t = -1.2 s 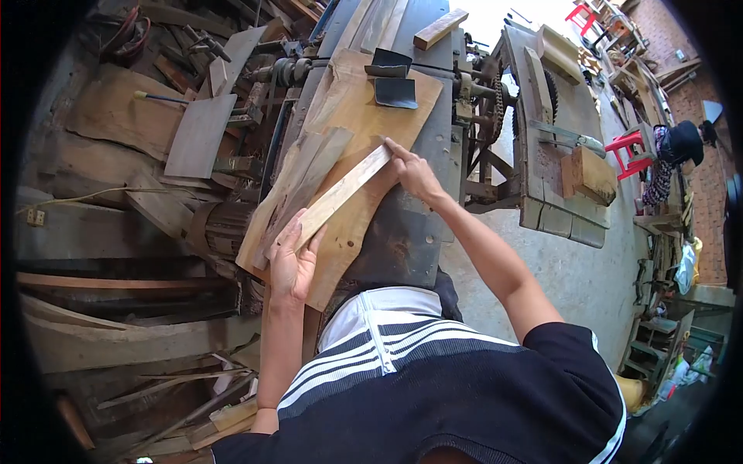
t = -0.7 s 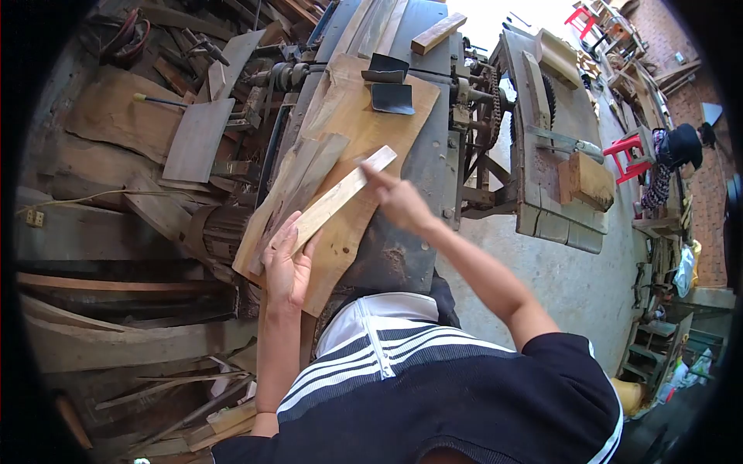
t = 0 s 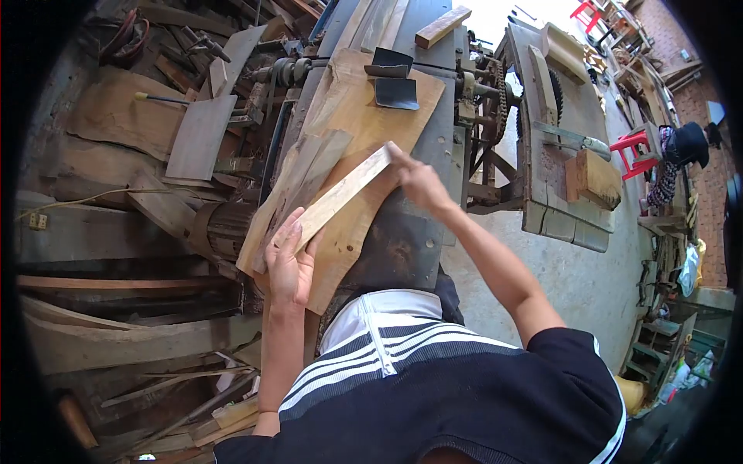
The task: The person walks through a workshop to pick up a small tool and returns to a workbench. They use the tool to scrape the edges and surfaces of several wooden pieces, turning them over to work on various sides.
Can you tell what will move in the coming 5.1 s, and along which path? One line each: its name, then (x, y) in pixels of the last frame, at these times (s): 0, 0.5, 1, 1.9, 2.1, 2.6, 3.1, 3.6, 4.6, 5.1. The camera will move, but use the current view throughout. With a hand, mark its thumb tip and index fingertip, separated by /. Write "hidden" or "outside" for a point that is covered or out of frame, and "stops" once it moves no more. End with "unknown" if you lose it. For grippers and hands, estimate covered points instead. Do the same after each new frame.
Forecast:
small flat metal scraper: (392, 151) (356, 173) (337, 192) (359, 167) (349, 173) (348, 181) (401, 149) (421, 139) (342, 198) (338, 186)
left hand: (295, 223)/(304, 209) (294, 221)/(301, 207) (295, 223)/(303, 209) (301, 226)/(308, 213) (297, 224)/(306, 213) (298, 222)/(304, 211) (299, 220)/(306, 207) (292, 223)/(297, 208) (314, 229)/(323, 213) (296, 229)/(308, 216)
right hand: (404, 170)/(392, 147) (372, 201)/(355, 169) (359, 213)/(337, 187) (372, 188)/(357, 164) (366, 196)/(352, 169) (369, 202)/(352, 177) (409, 163)/(399, 140) (415, 147)/(425, 121) (363, 218)/(343, 193) (359, 209)/(337, 181)

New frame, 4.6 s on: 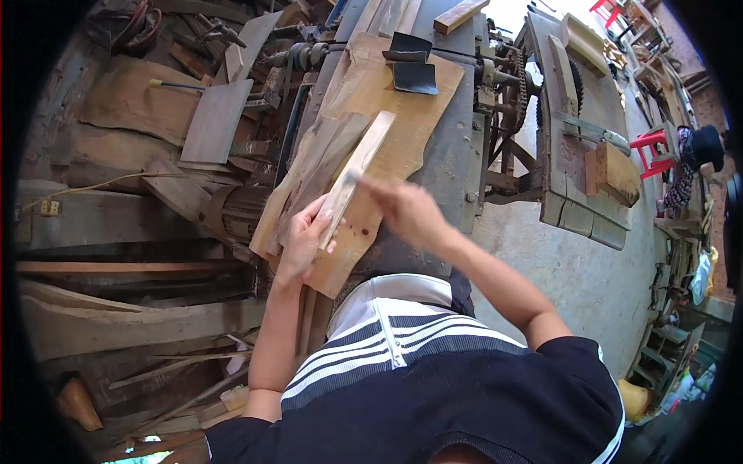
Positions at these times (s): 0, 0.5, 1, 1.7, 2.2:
long pale wooden strip: (352, 177) (344, 177) (339, 187) (336, 189) (339, 182)
small flat metal scraper: (359, 180) (354, 168) (336, 192) (338, 188) (334, 185)
left hand: (328, 211)/(338, 195) (310, 210)/(324, 198) (299, 221)/(314, 210) (296, 224)/(308, 213) (323, 227)/(320, 211)
right hand: (380, 201)/(360, 175) (376, 192)/(354, 163) (368, 212)/(338, 188) (362, 203)/(337, 181) (352, 202)/(333, 181)

